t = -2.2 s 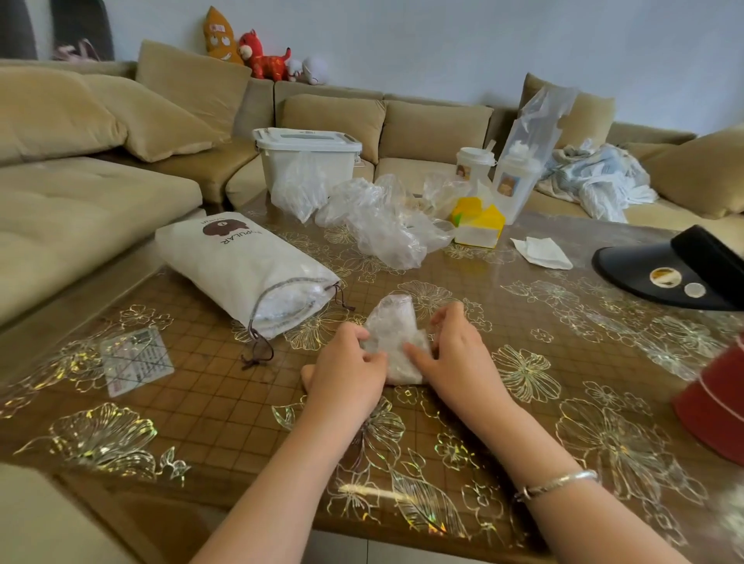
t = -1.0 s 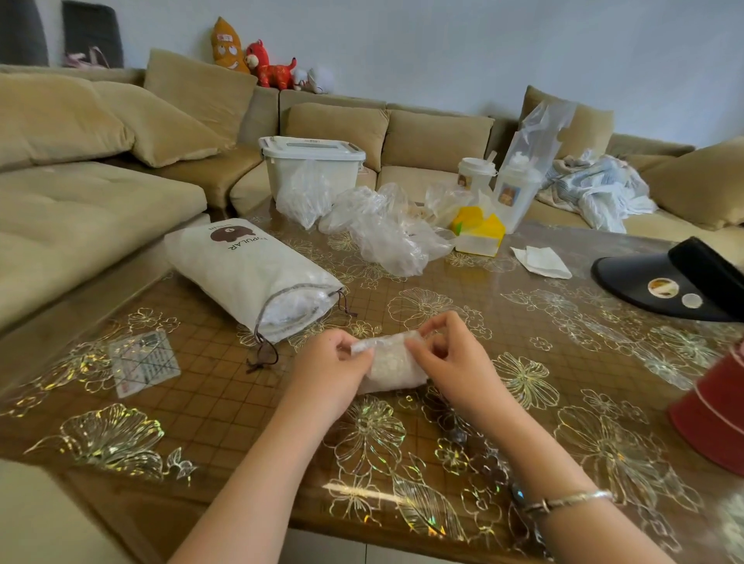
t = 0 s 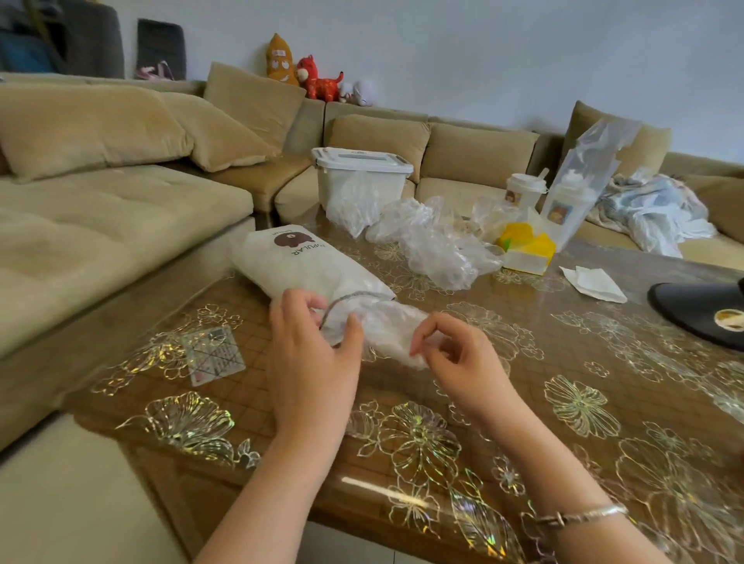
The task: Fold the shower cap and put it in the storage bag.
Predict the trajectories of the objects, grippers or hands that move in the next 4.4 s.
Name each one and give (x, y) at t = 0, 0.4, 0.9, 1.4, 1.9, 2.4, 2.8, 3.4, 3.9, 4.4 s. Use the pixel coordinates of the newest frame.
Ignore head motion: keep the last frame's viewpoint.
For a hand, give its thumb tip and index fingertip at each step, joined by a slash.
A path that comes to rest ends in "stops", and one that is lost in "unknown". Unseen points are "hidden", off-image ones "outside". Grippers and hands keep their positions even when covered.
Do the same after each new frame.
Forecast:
clear plastic shower cap: (393, 330) (312, 320) (310, 332) hidden hidden hidden hidden hidden hidden hidden
clear plastic shower cap: (442, 258) (442, 258) (442, 258) (442, 258) (440, 258) (456, 297) (497, 361) (505, 382) (509, 384) (491, 395)
left hand: (358, 313)/(329, 303) (289, 308)/(288, 316) (290, 318)/(281, 318) (371, 332)/(366, 324) (405, 305)/(402, 299) (482, 323)/(470, 314) (483, 352)/(508, 361) (442, 337)/(448, 353) (476, 380)/(469, 370) (437, 356)/(433, 388)
right hand: (426, 347)/(412, 353) (337, 333)/(310, 316) (332, 345)/(291, 328) (456, 327)/(419, 299) (472, 299)/(451, 271) (530, 401)/(464, 389) (563, 352)/(553, 321) (577, 346)/(580, 357) (591, 353)/(564, 373) (552, 357)/(554, 385)

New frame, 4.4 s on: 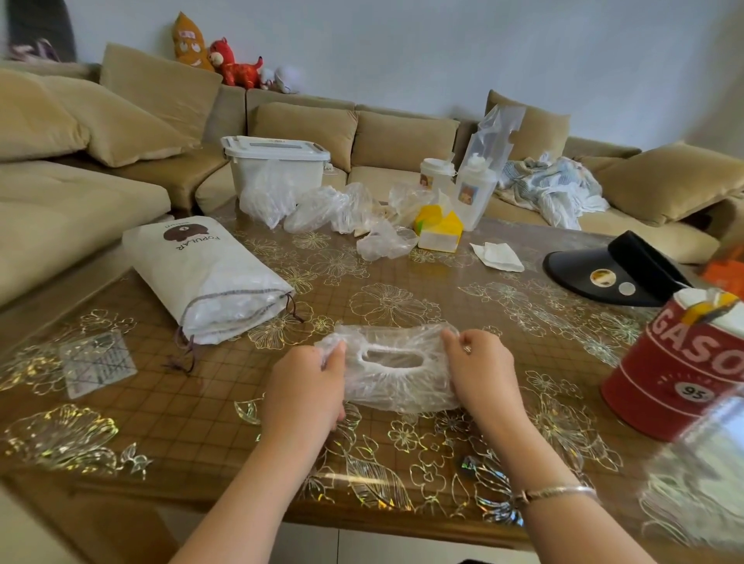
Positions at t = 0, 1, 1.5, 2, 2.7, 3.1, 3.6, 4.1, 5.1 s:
clear plastic shower cap: (395, 366) (375, 355) (379, 349) (368, 374) (364, 377) (367, 354) (361, 350) (359, 345) (360, 341)
left hand: (338, 335)/(339, 366) (382, 412)/(356, 334) (326, 337)/(326, 369) (318, 335)/(306, 365) (316, 341)/(294, 340) (330, 291)/(332, 306) (350, 337)/(343, 316) (348, 355)/(326, 314) (356, 354)/(352, 333)
right hand: (446, 325)/(450, 349) (422, 374)/(404, 344) (434, 332)/(436, 368) (422, 338)/(434, 358) (402, 377)/(418, 377) (405, 335)/(407, 315) (416, 306)/(419, 301) (395, 378)/(381, 363) (374, 353)/(380, 320)

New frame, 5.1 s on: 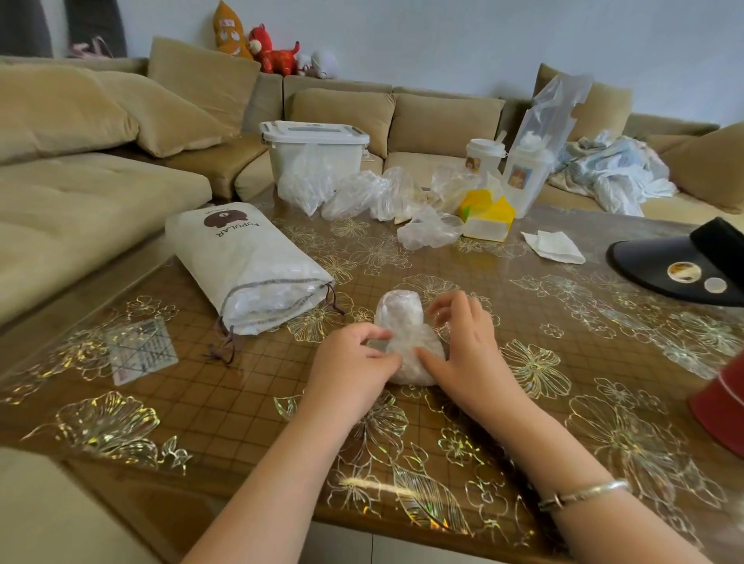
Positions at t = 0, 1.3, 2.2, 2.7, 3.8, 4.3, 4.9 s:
clear plastic shower cap: (406, 337) (404, 358) (270, 313) hidden hidden hidden hidden
clear plastic shower cap: (429, 230) (429, 230) (429, 230) (429, 230) (429, 230) (411, 269) (432, 324)
white drawstring storage bag with bear print: (248, 264) (248, 264) (243, 261) (224, 252) (245, 264) stops
left hand: (401, 352)/(396, 328) (394, 330)/(376, 317) (226, 295)/(197, 292) (192, 292)/(189, 304) (346, 283)/(356, 276) (410, 288)/(379, 262) (400, 317)/(404, 336)
right hand: (419, 351)/(426, 315) (421, 345)/(433, 344) (306, 319)/(276, 327) (232, 316)/(225, 304) (449, 275)/(429, 251) (453, 273)/(425, 254) (476, 322)/(485, 264)

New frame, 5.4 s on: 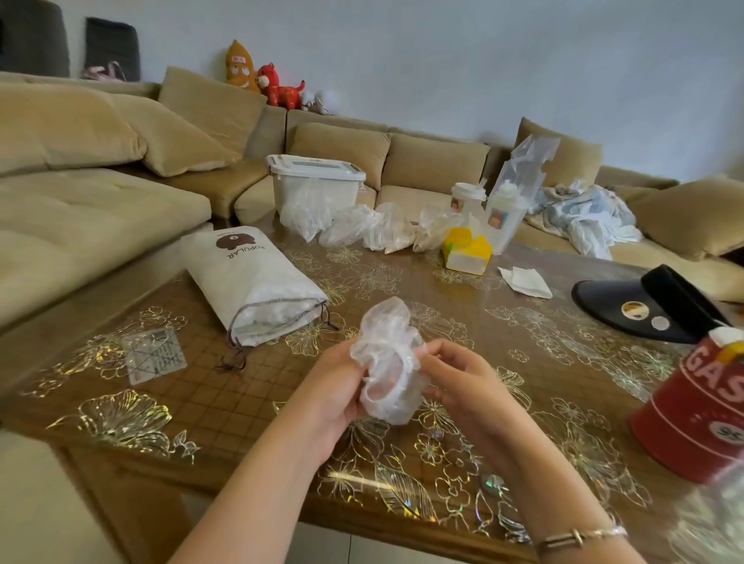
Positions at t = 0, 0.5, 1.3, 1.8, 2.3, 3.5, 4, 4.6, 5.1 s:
clear plastic shower cap: (387, 361) (413, 366) (397, 388) (402, 357) (384, 380) (407, 400) (397, 393) (389, 373) (387, 371)
left hand: (383, 359)/(406, 359) (336, 311)/(341, 336) (388, 339)/(390, 340) (368, 348)/(361, 367) (326, 326)/(334, 327) (411, 416)/(384, 342) (397, 451)/(392, 381) (342, 338)/(334, 365) (342, 337)/(324, 329)
right hand: (410, 356)/(409, 366) (475, 340)/(451, 338) (463, 316)/(430, 356) (469, 330)/(465, 339) (433, 334)/(423, 359) (446, 384)/(458, 371) (452, 406)/(438, 400) (446, 354)/(454, 386) (434, 357)/(443, 370)

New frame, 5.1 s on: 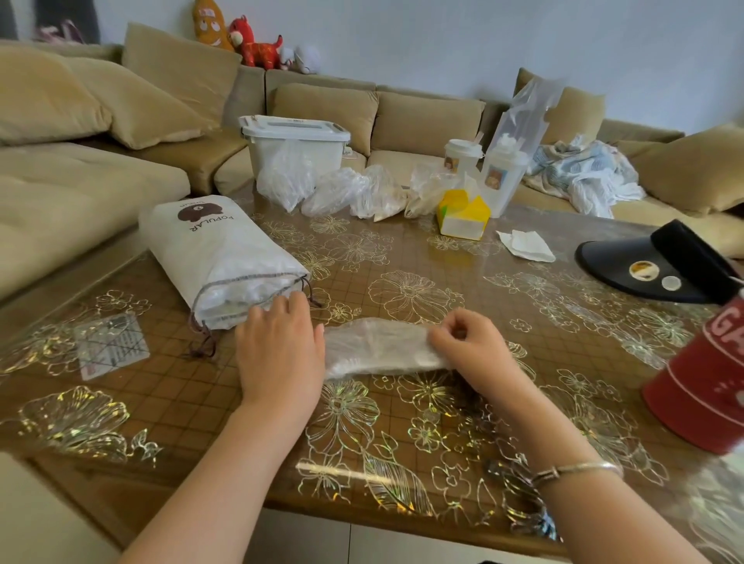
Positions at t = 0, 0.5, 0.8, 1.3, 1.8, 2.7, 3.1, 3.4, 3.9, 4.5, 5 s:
clear plastic shower cap: (378, 348) (395, 371) (371, 328) (369, 357) (354, 326) (351, 336) (365, 349) (351, 350) (347, 353) (277, 320) (214, 303)
white drawstring storage bag with bear print: (222, 259) (222, 259) (222, 259) (222, 259) (222, 259) (222, 259) (222, 259) (222, 259) (222, 259) (215, 249) (209, 249)
left hand: (325, 314)/(305, 306) (404, 357)/(397, 336) (360, 337)/(368, 317) (323, 342)/(363, 323) (360, 325)/(344, 326) (332, 324)/(332, 314) (382, 372)/(364, 357) (339, 327)/(329, 354) (338, 336)/(327, 331) (247, 289)/(229, 292) (180, 290)/(172, 303)
right hand: (429, 332)/(438, 345) (441, 296)/(448, 300) (426, 346)/(423, 282) (401, 391)/(381, 378) (369, 327)/(380, 320) (367, 370)/(350, 337) (384, 367)/(379, 368) (369, 331)/(373, 322) (359, 339)/(364, 335) (322, 330)/(293, 342) (237, 328)/(215, 318)

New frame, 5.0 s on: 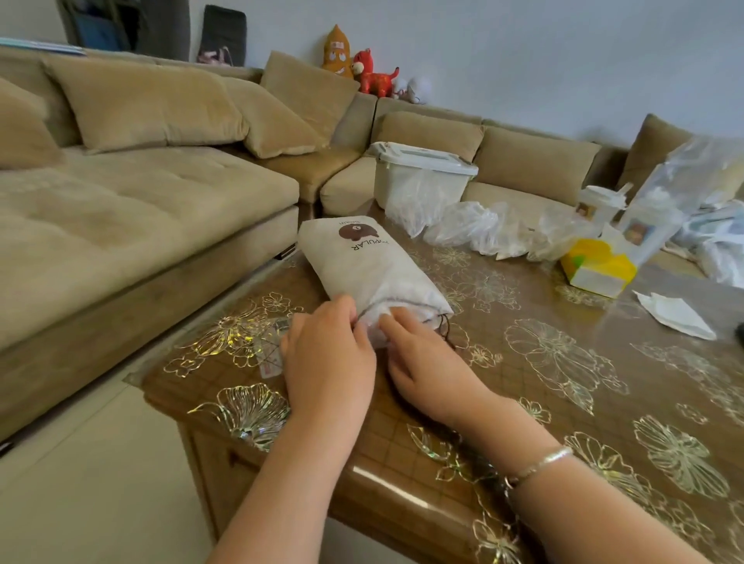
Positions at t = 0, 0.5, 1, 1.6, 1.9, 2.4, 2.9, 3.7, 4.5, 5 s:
clear plastic shower cap: (459, 224) (459, 224) (459, 224) (459, 224) (468, 226) (541, 307) (596, 385) (584, 398) (550, 409) (570, 423)
left hand: (359, 310)/(356, 323) (360, 327)/(346, 317) (456, 324)/(462, 319) (464, 264)/(461, 252) (474, 273)/(477, 260) (554, 344)/(510, 294) (584, 371)/(581, 356) (511, 343)/(508, 349) (513, 341)/(513, 336) (514, 347)/(483, 344)
right hand: (392, 354)/(374, 340) (404, 354)/(360, 319) (548, 341)/(503, 316) (484, 259)/(472, 246) (483, 266)/(475, 240) (599, 343)/(571, 310) (602, 377)/(606, 326) (660, 355)/(649, 368) (606, 380)/(570, 382) (619, 369)/(616, 389)

